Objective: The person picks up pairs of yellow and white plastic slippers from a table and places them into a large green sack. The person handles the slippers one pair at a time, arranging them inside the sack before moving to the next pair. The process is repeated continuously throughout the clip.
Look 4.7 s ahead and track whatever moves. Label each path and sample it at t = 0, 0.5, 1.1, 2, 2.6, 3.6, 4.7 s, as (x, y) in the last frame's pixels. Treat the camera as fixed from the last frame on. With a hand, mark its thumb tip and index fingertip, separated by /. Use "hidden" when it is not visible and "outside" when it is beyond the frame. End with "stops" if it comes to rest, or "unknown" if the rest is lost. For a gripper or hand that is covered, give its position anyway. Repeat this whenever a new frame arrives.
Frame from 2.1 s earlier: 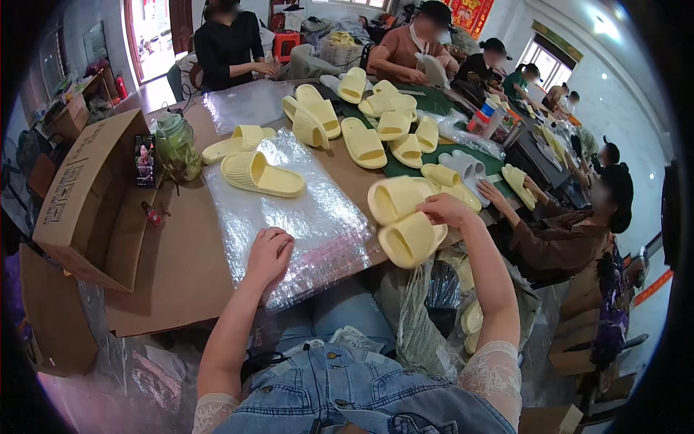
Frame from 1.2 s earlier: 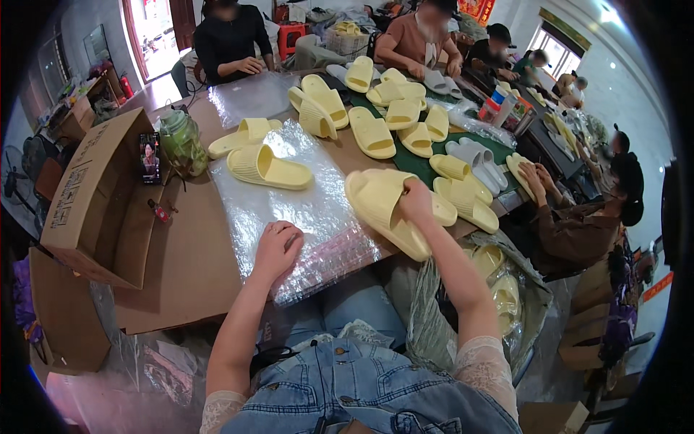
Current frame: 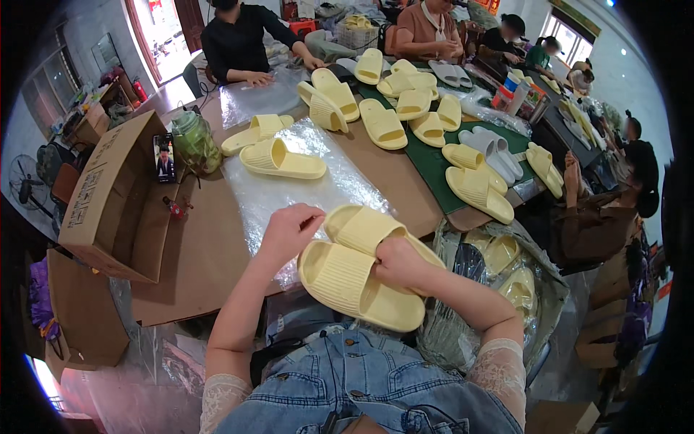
pair of yellow slippers: (369, 264) (362, 278) (330, 226) (343, 220) (339, 220) (490, 290) (486, 269)
pair of yellow slippers: (477, 182) (477, 182) (477, 182) (477, 182) (477, 182) (477, 182) (461, 174)
clear plastic bag: (306, 201) (312, 215) (329, 237) (344, 237) (343, 225) (497, 298) (487, 272)
left hand: (319, 221)/(321, 217) (322, 235)/(322, 229) (382, 304)/(387, 294) (313, 228)/(308, 204) (305, 220)/(293, 200) (304, 230)/(297, 213) (309, 234)/(298, 216)
right hand: (371, 267)/(381, 262) (362, 270)/(372, 270) (334, 224)/(346, 228) (363, 262)/(370, 262) (350, 215)/(359, 218) (486, 287)/(489, 289) (462, 177)/(467, 169)

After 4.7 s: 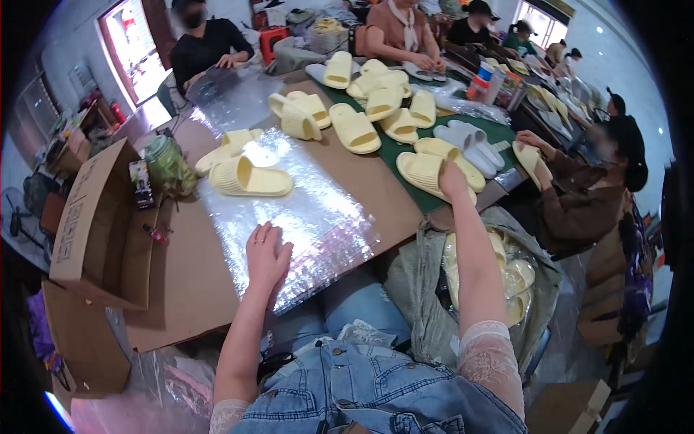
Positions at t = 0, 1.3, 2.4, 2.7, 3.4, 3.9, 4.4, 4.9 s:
pair of yellow slippers: (440, 171) (430, 203) (316, 263) (321, 234) (521, 190) (504, 299) (463, 316) (461, 307)
clear plastic bag: hidden (288, 215) (307, 235) (324, 248) (520, 205) (507, 305) (469, 323) (466, 318)
left hand: (290, 247)/(278, 230) (294, 236)/(290, 225) (349, 272)/(353, 263) (369, 308)/(376, 297) (302, 261)/(302, 251) (377, 319)/(399, 292) (416, 334)/(433, 329) (418, 328)/(436, 321)
right hand: (443, 174)/(448, 164) (432, 193)/(442, 199) (324, 262)/(331, 259) (318, 232)/(330, 233) (530, 209)/(535, 203) (503, 316)/(509, 308) (450, 330)/(453, 328) (449, 331)/(444, 316)

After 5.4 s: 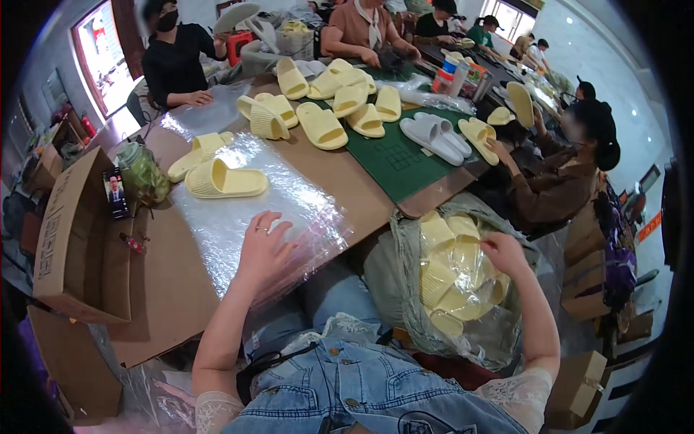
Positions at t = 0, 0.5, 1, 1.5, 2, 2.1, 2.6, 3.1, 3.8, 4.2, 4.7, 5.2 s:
pair of white slippers: (436, 137) (436, 137) (373, 152) (361, 186) (355, 179) (354, 179) (363, 173) (326, 266) (309, 276) (300, 236) (505, 191) (493, 290)
clear plastic bag: hidden hidden hidden hidden hidden hidden (257, 218) (252, 215) (279, 231) (306, 247) (498, 185) (495, 290)
left hand: (292, 246)/(289, 227) (275, 248)/(267, 233) (275, 251)/(266, 235) (275, 248)/(267, 233) (277, 247)/(268, 233) (277, 247)/(268, 233) (277, 251)/(270, 234) (263, 234)/(263, 231) (316, 260)/(318, 255) (365, 320)/(372, 310) (338, 303)/(344, 290) (298, 286)/(303, 276)
right hand: (484, 251)/(487, 249) (340, 162)/(336, 151) (379, 147)/(386, 142) (367, 185)/(373, 178) (357, 175)/(365, 172) (357, 175)/(365, 173) (373, 166)/(379, 170) (349, 258)/(346, 249) (315, 273)/(320, 268) (309, 243)/(317, 237) (512, 217)/(518, 217) (500, 279)/(505, 280)

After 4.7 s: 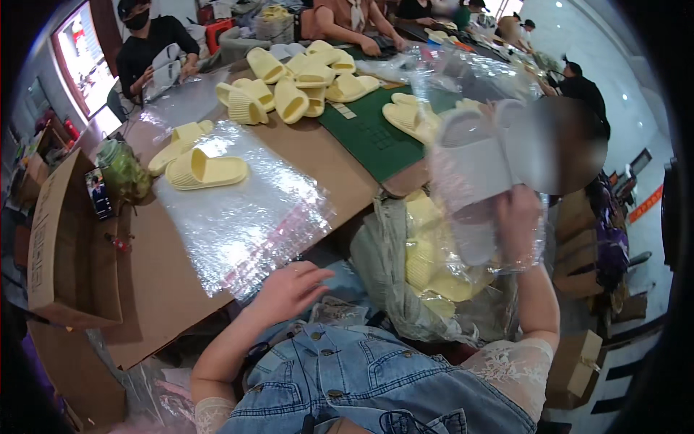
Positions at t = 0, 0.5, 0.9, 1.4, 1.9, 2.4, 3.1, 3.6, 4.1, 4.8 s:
pair of white slippers: (493, 168) (484, 270) (472, 244) (462, 264) (458, 238) stops
pair of yellow slippers: (300, 91) (300, 91) (300, 91) (300, 91) (300, 91) (298, 91) (326, 91) (350, 138) (344, 138) (338, 138)
clear plastic bag: (486, 163) (486, 270) (475, 247) (467, 259) (458, 228) stops
left hand: (324, 289)/(330, 274) (283, 272)/(287, 262) (245, 249)/(246, 241) (239, 243)/(240, 239) (243, 243)/(243, 239) stops
right hand: (502, 196)/(507, 196) (491, 258)/(495, 260) (473, 235)/(479, 239) (460, 286)/(468, 280) (408, 262)/(404, 247) (289, 129)/(296, 114) (374, 76)/(368, 71) (386, 110)/(390, 105) (308, 143)/(315, 131) (325, 137)/(341, 130)

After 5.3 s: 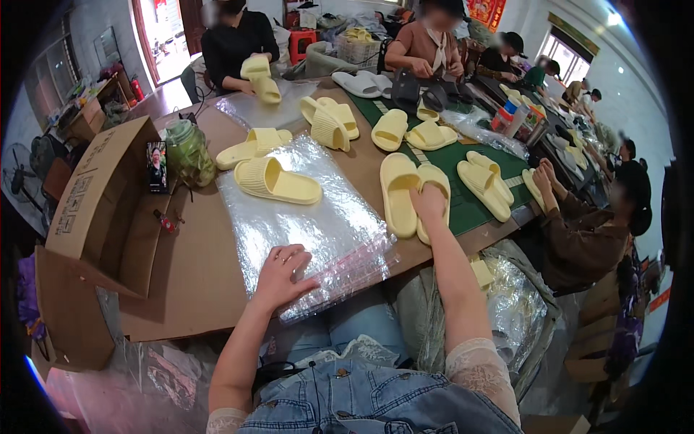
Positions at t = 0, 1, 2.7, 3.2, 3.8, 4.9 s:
pair of yellow slippers: (415, 196) (421, 237) (323, 251) (340, 249) (529, 317) (518, 320)
pair of yellow slippers: (485, 184) (485, 184) (485, 184) (485, 184) (485, 184) (445, 184)
clear plastic bag: (306, 222) (308, 229) (328, 270) (339, 256) (524, 320) (519, 323)
left hand: (315, 281)/(309, 258) (307, 242)/(305, 240) (290, 243)/(283, 224) (279, 241)/(276, 223) (286, 249)/(281, 236) (293, 254)/(286, 240)
right hand: (415, 190)/(426, 195) (427, 230)/(431, 237) (340, 270)/(352, 269) (330, 241)/(340, 241) (538, 309)/(540, 318) (450, 186)/(455, 178)

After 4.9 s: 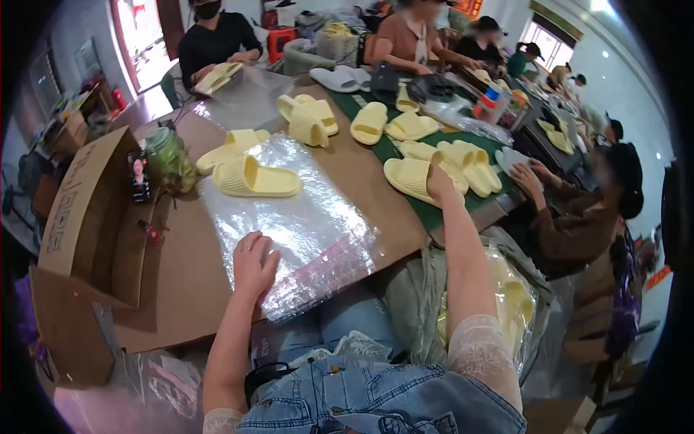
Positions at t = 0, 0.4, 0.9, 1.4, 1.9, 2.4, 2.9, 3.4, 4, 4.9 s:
pair of yellow slippers: (425, 174) (397, 211) (397, 223) (363, 302) (324, 276) (311, 244) (311, 247) (306, 242) (521, 290) (515, 317)
clear plastic bag: hidden (289, 228) (290, 230) (285, 235) (305, 242) (319, 257) (319, 264) (315, 250) (489, 264) (505, 316)
left hand: (277, 254)/(268, 241) (285, 259)/(280, 245) (286, 251)/(285, 244) (286, 249)/(286, 245) (332, 281)/(333, 270) (339, 325)/(340, 313) (279, 247)/(265, 225) (274, 249)/(267, 230) (263, 240)/(262, 232) (269, 246)/(267, 237)
right hand: (432, 175)/(437, 167) (401, 200)/(411, 196) (400, 207)/(408, 211) (386, 278)/(390, 273) (322, 262)/(331, 261) (309, 254)/(314, 230) (337, 264)/(343, 265) (307, 236)/(316, 231) (519, 254)/(527, 249) (516, 310)/(521, 309)

